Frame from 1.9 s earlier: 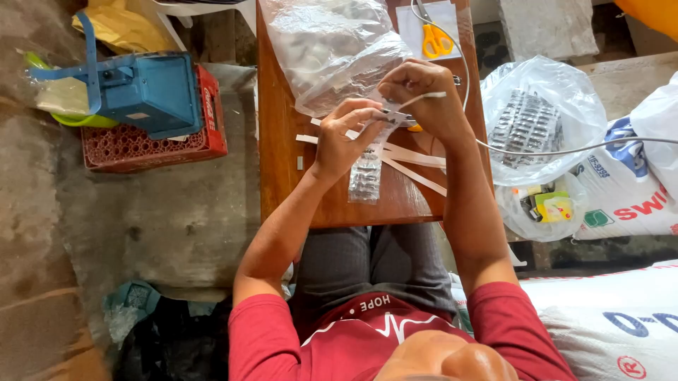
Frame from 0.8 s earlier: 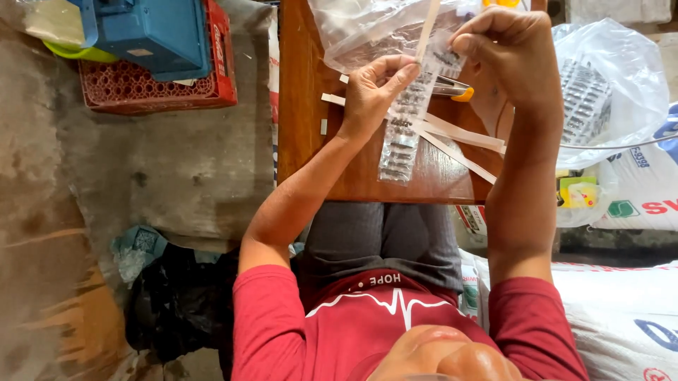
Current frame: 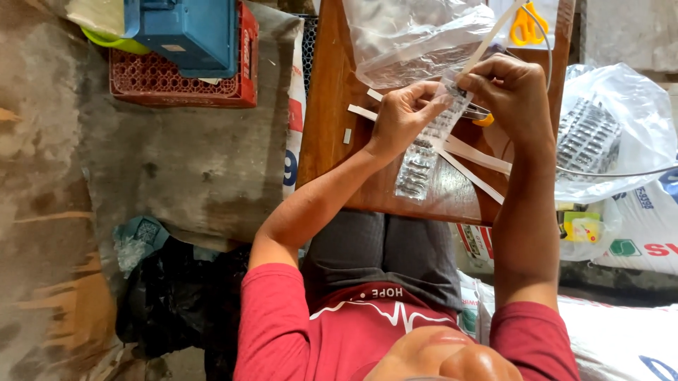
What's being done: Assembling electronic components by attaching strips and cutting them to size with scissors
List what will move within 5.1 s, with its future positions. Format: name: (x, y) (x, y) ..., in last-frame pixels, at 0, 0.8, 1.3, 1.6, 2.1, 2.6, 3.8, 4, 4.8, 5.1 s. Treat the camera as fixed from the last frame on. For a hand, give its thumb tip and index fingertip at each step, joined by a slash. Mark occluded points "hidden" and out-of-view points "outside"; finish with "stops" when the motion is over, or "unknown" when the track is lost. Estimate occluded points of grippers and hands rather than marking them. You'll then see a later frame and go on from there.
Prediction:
yellow and black stapler: (475, 114) (475, 114) (475, 114) (475, 114) (475, 114) (475, 114) (475, 114) (475, 114) (506, 72) (490, 91)
small clear sachet of dark bits: (456, 87) (463, 90) (467, 89) (463, 95) (464, 99) (461, 101) (462, 98) (460, 94) (461, 94) hidden
left hand: (450, 101)/(451, 94) (454, 104)/(455, 102) (454, 100)/(455, 96) (457, 106)/(459, 98) (434, 92)/(455, 91) (453, 99)/(452, 102) stops
right hand: (458, 80)/(465, 83) (466, 82)/(469, 81) (473, 74)/(476, 79) (467, 81)/(473, 85) (466, 86)/(473, 89) (458, 89)/(465, 93) (462, 83)/(468, 89) (484, 72)/(478, 74) (499, 80)/(499, 58) (459, 109)/(475, 75)

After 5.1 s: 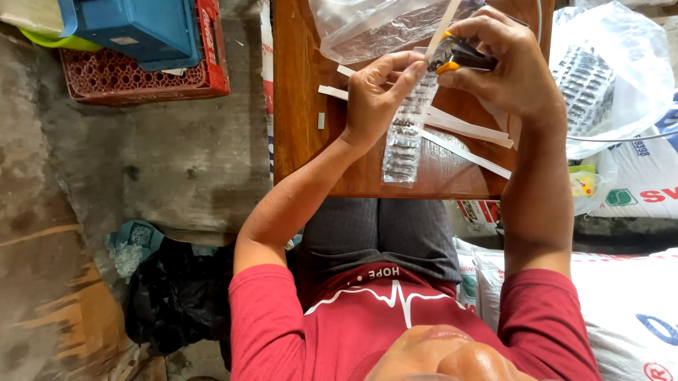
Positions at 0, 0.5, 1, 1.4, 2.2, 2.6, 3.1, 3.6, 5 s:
paper strip with a row of clear sachets: (409, 119) (409, 119) (409, 120) (409, 120) (409, 130) (417, 153) (419, 152) (420, 152) (416, 124)
yellow and black stapler: (464, 57) (458, 65) (459, 66) (460, 67) (445, 60) (465, 84) stops
left hand: (420, 67)/(425, 61) (425, 73)/(427, 61) (425, 74)/(426, 62) (426, 76)/(428, 63) (434, 96)/(434, 87) (455, 134)/(453, 128) (450, 127)/(448, 124) (444, 118)/(447, 110) (431, 78)/(434, 78)
right hand: (433, 80)/(447, 39) (427, 87)/(436, 58) (426, 87)/(438, 63) (426, 83)/(438, 67) (435, 75)/(448, 58) (396, 38)/(396, 26) (387, 13)/(393, 25) (393, 32)/(394, 30) (447, 54)/(454, 49)

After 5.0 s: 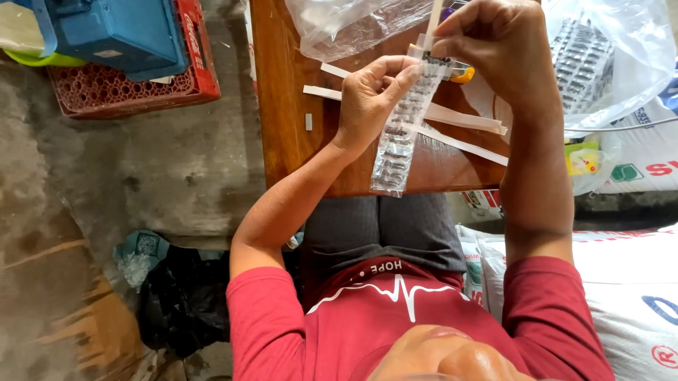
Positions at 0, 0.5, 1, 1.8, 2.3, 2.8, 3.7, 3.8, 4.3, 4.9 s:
yellow and black stapler: (453, 72) (453, 72) (453, 72) (453, 72) (453, 72) (453, 72) (453, 72) (453, 72) (436, 58) (452, 56)
small clear sachet of dark bits: (432, 58) (437, 63) (432, 68) (428, 64) (427, 65) (425, 64) (416, 56) (415, 54) (412, 53) hidden
left hand: (417, 70)/(420, 69) (422, 77)/(423, 73) (424, 77)/(422, 62) (414, 67)/(417, 64) (414, 70)/(417, 64) (412, 67)/(417, 60) (402, 59)/(405, 53) (400, 56)/(403, 49) (395, 58)/(399, 50) (409, 66)/(413, 55)
right hand: (432, 44)/(439, 37) (435, 51)/(444, 52) (426, 55)/(440, 58) (448, 30)/(436, 27) (422, 50)/(427, 50) (420, 46)/(428, 52) (426, 46)/(433, 44) (446, 26)/(439, 36) (428, 66)/(434, 43) (424, 81)/(430, 39)

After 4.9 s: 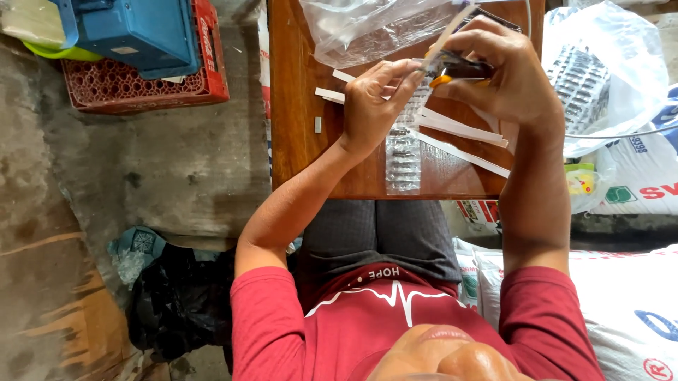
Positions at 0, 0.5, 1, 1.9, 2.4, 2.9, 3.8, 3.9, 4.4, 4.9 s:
paper strip with a row of clear sachets: (406, 122) (406, 122) (403, 124) (394, 155) (393, 153) (397, 158) (401, 118) (399, 117) (398, 107) (389, 106)
yellow and black stapler: (459, 68) (454, 68) (438, 65) (438, 88) stops
left hand: (417, 75)/(422, 65) (421, 81)/(423, 69) (415, 77)/(417, 65) (441, 131)/(437, 126) (439, 138)/(438, 132) (440, 133)/(441, 125) (403, 65)/(406, 58) (403, 63)/(406, 56) (390, 53)/(398, 44) unknown
right hand: (431, 89)/(439, 51) (427, 86)/(434, 65) (420, 72)/(427, 63) (377, 30)/(376, 25) (396, 40)/(396, 34) (380, 33)/(396, 39) (469, 6)/(477, 13) (464, 7)/(477, 11) (435, 14)/(438, 46) (430, 85)/(429, 65)

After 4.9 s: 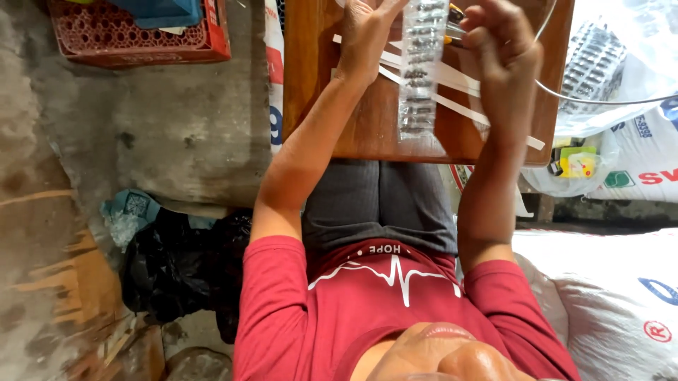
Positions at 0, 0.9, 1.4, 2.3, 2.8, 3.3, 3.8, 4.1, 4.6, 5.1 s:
paper strip with a row of clear sachets: (422, 56) (405, 51) (423, 64) (446, 57) (444, 62) (446, 67) (440, 75) stops
small clear sachet of dark bits: hidden hidden outside outside outside outside (475, 1) stops
right hand: (474, 29)/(477, 4) outside outside outside outside outside outside outside outside outside

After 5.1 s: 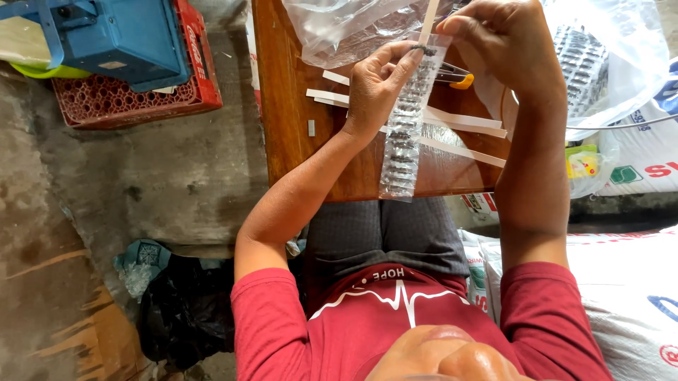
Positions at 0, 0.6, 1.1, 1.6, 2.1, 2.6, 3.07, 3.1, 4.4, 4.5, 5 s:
paper strip with a row of clear sachets: (406, 121) (406, 119) (403, 113) (408, 120) (406, 122) (406, 121) (404, 120) (404, 121) (296, 108) (287, 101) (294, 102)
yellow and black stapler: (454, 76) (454, 76) (441, 66) (469, 40) (454, 49) (451, 47) (442, 44) (442, 44) hidden hidden hidden
small clear sachet of dark bits: (428, 50) (426, 47) (416, 40) (429, 52) hidden hidden hidden hidden hidden hidden hidden
left hand: (418, 56)/(422, 52) (416, 55)/(420, 48) (406, 48)/(410, 42) (421, 61)/(424, 48) (422, 63)/(424, 47) (421, 63)/(423, 47) (415, 60)/(417, 44) (415, 59)/(416, 44) (238, 23)/(282, 28) (234, 26)/(280, 31) (245, 20)/(290, 33)
right hand: (446, 23)/(441, 29) (454, 27)/(447, 32) (431, 68)/(435, 49) (446, 68)/(451, 25) (426, 74)/(431, 41) (429, 64)/(438, 43) (416, 59)/(426, 38) (415, 59)/(426, 38) (394, 35)/(378, 32) (384, 42)/(348, 35) (394, 32)/(385, 25)

